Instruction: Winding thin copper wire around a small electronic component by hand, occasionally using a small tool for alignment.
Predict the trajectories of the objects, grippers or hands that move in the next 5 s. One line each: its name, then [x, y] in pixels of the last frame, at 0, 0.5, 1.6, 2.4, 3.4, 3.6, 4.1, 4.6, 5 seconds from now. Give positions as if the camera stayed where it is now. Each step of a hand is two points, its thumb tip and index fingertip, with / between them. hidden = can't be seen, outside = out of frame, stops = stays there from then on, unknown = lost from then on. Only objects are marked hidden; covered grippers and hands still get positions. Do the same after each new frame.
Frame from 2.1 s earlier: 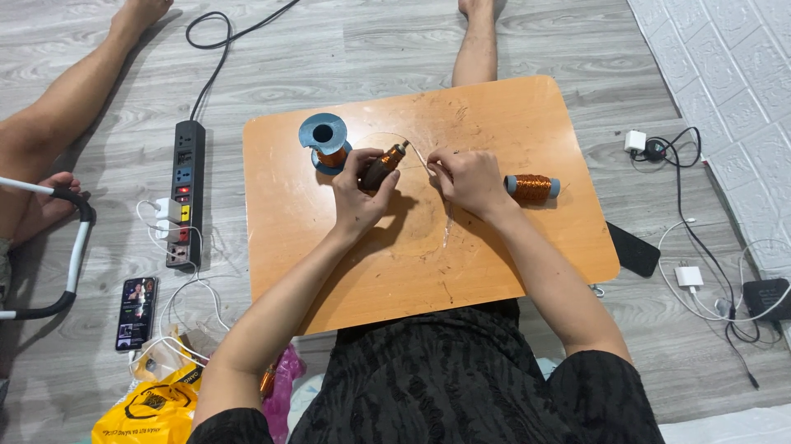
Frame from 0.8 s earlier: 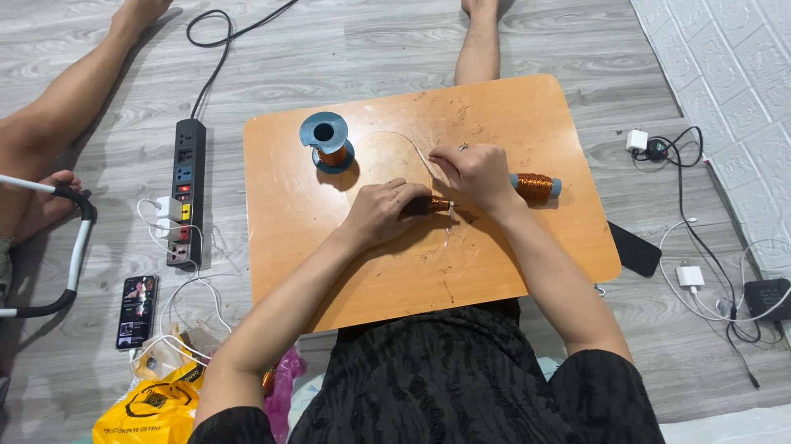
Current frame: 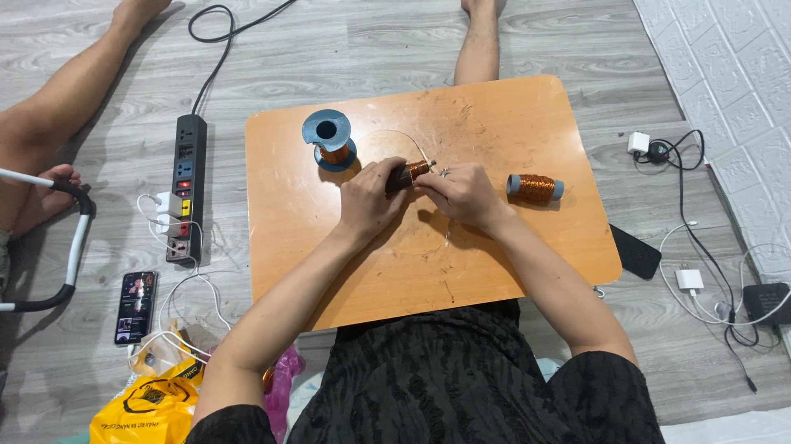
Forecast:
small motor armature with copper windings: [407, 174] [399, 168] [399, 171] [419, 195] [406, 173] [402, 172] [397, 169] [405, 176] [409, 181]
left hand: [410, 186]/[403, 162] [407, 180]/[399, 156] [403, 175]/[404, 156] [419, 207]/[419, 178] [404, 185]/[403, 164] [404, 186]/[402, 162] [409, 179]/[398, 154] [415, 188]/[409, 164] [418, 193]/[415, 169]

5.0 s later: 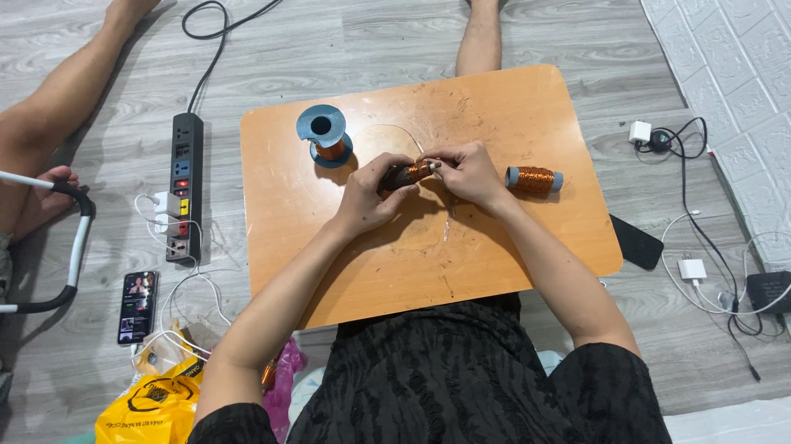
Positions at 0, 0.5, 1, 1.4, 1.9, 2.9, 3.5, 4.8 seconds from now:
small motor armature with copper windings: [408, 175] [420, 188] [405, 176] [404, 169] [401, 167] [397, 160] [393, 157] [423, 189]
left hand: [416, 187]/[413, 162] [418, 196]/[420, 175] [408, 184]/[403, 166] [408, 170]/[398, 169] [402, 173]/[393, 164] [409, 170]/[399, 142] [401, 163]/[396, 139] [421, 199]/[426, 180]

